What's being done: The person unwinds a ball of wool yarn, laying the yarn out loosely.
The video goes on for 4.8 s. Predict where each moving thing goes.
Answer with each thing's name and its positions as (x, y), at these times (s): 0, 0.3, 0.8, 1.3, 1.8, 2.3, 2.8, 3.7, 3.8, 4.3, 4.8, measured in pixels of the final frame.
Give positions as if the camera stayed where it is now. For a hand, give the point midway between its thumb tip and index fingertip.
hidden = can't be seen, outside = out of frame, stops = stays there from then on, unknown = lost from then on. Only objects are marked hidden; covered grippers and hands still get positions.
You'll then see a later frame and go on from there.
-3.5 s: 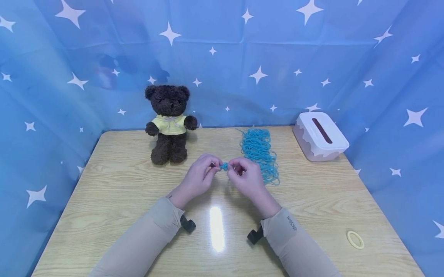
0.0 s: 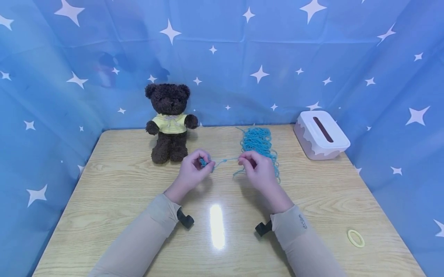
small turquoise yarn ball: (204, 162) (201, 161) (200, 161) (189, 158) (198, 161) (201, 162) (204, 164) (195, 159) (197, 160) (203, 163) (201, 163)
left hand: (215, 164) (216, 157) (214, 162) (204, 155) (216, 160) (218, 162) (217, 166) (211, 158) (213, 159) (219, 164) (218, 164)
right hand: (245, 159) (260, 160) (280, 162) (288, 175) (262, 167) (223, 169) (248, 161) (284, 173) (281, 173) (230, 166) (237, 163)

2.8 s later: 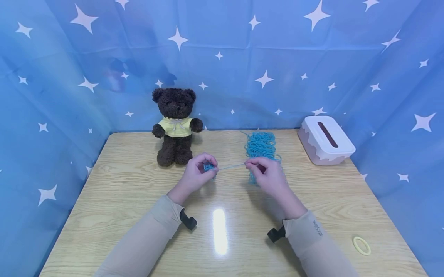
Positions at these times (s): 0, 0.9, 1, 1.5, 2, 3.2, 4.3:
small turquoise yarn ball: (208, 167) (200, 162) (201, 162) (207, 165) stops
left hand: (222, 169) (216, 161) (217, 162) (223, 166) stops
right hand: (252, 164) (288, 177) (285, 177) (234, 169) (241, 166) (282, 178) (252, 166)

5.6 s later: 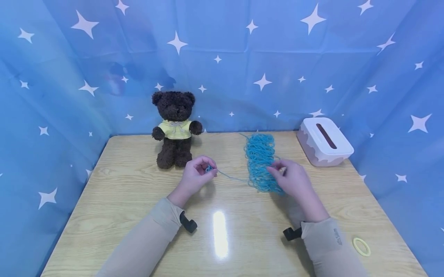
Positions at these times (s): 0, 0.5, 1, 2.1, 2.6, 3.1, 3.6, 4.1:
right hand: (273, 170) (227, 175) (258, 168) (289, 183) (248, 171) (229, 173) (254, 167) (271, 166)

